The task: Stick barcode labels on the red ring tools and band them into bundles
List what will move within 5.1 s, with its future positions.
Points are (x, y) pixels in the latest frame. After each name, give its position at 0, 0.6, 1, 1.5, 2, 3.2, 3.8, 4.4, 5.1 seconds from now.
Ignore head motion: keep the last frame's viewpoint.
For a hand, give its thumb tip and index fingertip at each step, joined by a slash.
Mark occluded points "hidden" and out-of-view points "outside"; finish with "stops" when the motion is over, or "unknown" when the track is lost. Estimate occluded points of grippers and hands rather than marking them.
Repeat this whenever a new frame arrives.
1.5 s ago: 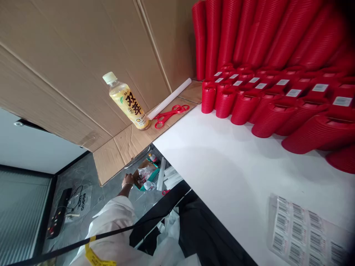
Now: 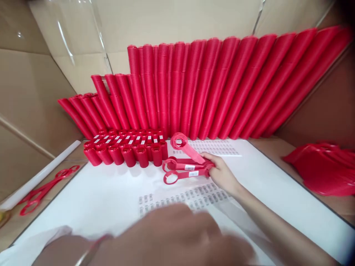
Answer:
bunch of red ring tools: (190, 163) (183, 185) (187, 182) (186, 191) (180, 193) (180, 190) (182, 187) (181, 188) (178, 186)
left hand: (186, 255)/(216, 239) (178, 165)/(179, 154) (184, 163)/(181, 152) (181, 159)/(179, 156) (154, 197)/(156, 188) (178, 172)/(175, 179) (178, 175)/(175, 176) (173, 166)/(168, 156) (159, 174)/(158, 178)
right hand: (207, 170)/(195, 163) (185, 186)/(185, 186) (187, 183)/(187, 182) (195, 191)/(192, 189) (196, 194)/(193, 192) (197, 193)/(189, 189) (197, 196)/(190, 191) (198, 196)/(188, 192) (195, 192)/(188, 188)

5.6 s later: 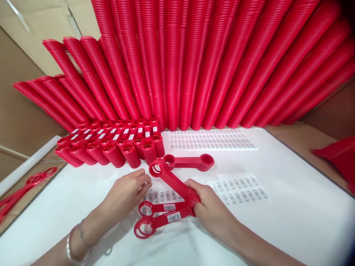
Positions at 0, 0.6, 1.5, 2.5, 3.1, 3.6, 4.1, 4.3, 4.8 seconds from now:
bunch of red ring tools: (174, 199) (174, 205) (176, 214) (170, 204) (166, 205) (167, 209) (167, 209) (168, 210) (168, 218)
left hand: (149, 183)/(149, 189) (170, 188)/(169, 197) (172, 189)/(167, 177) (143, 186)/(143, 186) (140, 188)/(138, 196) (167, 183)/(164, 191) (166, 183)/(165, 191) (166, 185)/(166, 191) (165, 179)/(163, 169)
right hand: (197, 204)/(187, 202) (196, 210)/(185, 206) (196, 220)/(187, 214) (194, 211)/(185, 207) (192, 208)/(187, 205) (190, 212)/(184, 209) (190, 214)/(180, 209) (191, 214)/(182, 210) (191, 220)/(181, 216)

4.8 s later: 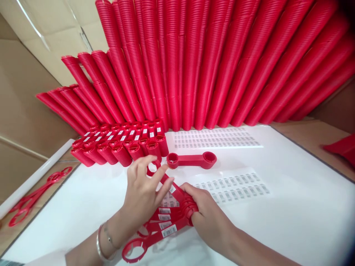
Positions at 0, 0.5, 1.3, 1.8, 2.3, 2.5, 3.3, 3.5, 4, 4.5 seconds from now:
bunch of red ring tools: (172, 210) (174, 204) (263, 200) (250, 222) (228, 223) (222, 217) (254, 219) (245, 227) (234, 236) (236, 234)
barcode label sheet: (207, 192) (207, 192) (204, 189) (165, 199) (150, 204) (177, 212) (161, 215) (171, 217) (172, 215) (167, 204)
left hand: (168, 173)/(167, 166) (153, 169)/(158, 155) (213, 193)/(220, 183) (215, 180)/(216, 182) (205, 192)/(208, 193) (206, 186)/(210, 191) (174, 204)/(171, 194) (192, 206)/(185, 194) (192, 205)/(188, 200) (185, 197)/(181, 199)
right hand: (194, 213)/(185, 208) (197, 209)/(185, 206) (291, 205)/(261, 184) (256, 214)/(235, 202) (233, 210)/(217, 203) (223, 210)/(205, 193) (246, 205)/(226, 188) (241, 213)/(221, 194) (243, 228)/(211, 203) (245, 230)/(213, 204)

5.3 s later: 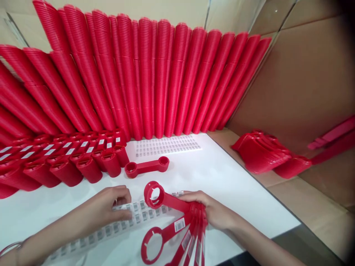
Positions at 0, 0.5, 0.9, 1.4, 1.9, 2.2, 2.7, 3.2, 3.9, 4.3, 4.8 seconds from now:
bunch of red ring tools: (182, 223) (186, 222) (192, 216) (193, 214) (197, 210) (199, 208) (197, 207) (142, 224) (159, 209) (156, 210) (156, 213)
barcode label sheet: (122, 220) (125, 216) (127, 213) (126, 216) (134, 213) (128, 213) (128, 212) (75, 222) (85, 218) stops
left hand: (133, 212)/(124, 211) (125, 217)/(115, 213) (115, 218)/(111, 214) (104, 219)/(99, 216) (87, 228)/(85, 221) (85, 222)/(82, 229) (74, 220)/(82, 211) (127, 209)/(134, 193) (134, 201)/(140, 199) (138, 185)/(134, 192) (153, 187)/(148, 196)
right hand: (182, 210)/(172, 213) (190, 212)/(178, 202) (194, 210)/(184, 200) (196, 209)/(189, 199) unknown

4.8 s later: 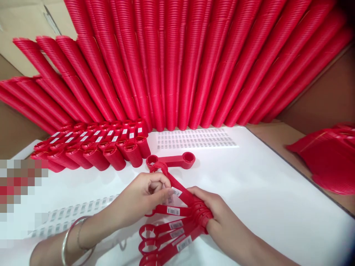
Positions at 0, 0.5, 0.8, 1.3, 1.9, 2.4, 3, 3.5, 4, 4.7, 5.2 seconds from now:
bunch of red ring tools: (179, 218) (178, 222) (178, 221) (178, 206) (180, 213) (179, 217) (180, 218) (181, 222) (180, 219) (179, 214) (179, 220)
left hand: (177, 190)/(170, 198) (173, 189)/(169, 197) (166, 174)/(161, 165) (152, 177)/(155, 182) (157, 183)/(159, 190) (178, 184)/(175, 192) (178, 183)/(175, 192) (176, 185)/(172, 193) (165, 168)/(163, 157) (156, 181)/(159, 182) (174, 184)/(170, 194)
right hand: (200, 219)/(179, 206) (201, 221)/(180, 209) (198, 221)/(174, 202) (205, 215)/(182, 189) (200, 216)/(179, 198) (198, 219)/(176, 192) (201, 221)/(178, 194) (204, 227)/(177, 203) (201, 223)/(177, 199) (201, 220)/(178, 189) (200, 223)/(178, 200)

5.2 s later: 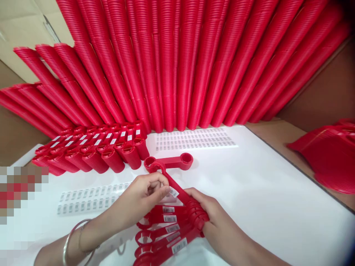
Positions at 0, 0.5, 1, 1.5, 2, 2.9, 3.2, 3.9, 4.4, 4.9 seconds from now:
left hand: (171, 186)/(167, 195) (173, 185)/(169, 194) (180, 192)/(169, 182) (151, 170)/(157, 161) (152, 181)/(155, 179) (172, 185)/(167, 196) (173, 185)/(168, 195) (150, 171)/(156, 164) (155, 182)/(156, 184) (169, 187)/(166, 196)
right hand: (198, 224)/(175, 202) (200, 227)/(174, 209) (202, 229)/(175, 213) (195, 223)/(175, 203) (198, 224)/(175, 199) (198, 226)/(176, 208) (199, 226)/(176, 209) (195, 226)/(174, 207) (198, 225)/(175, 201) (196, 225)/(173, 207)

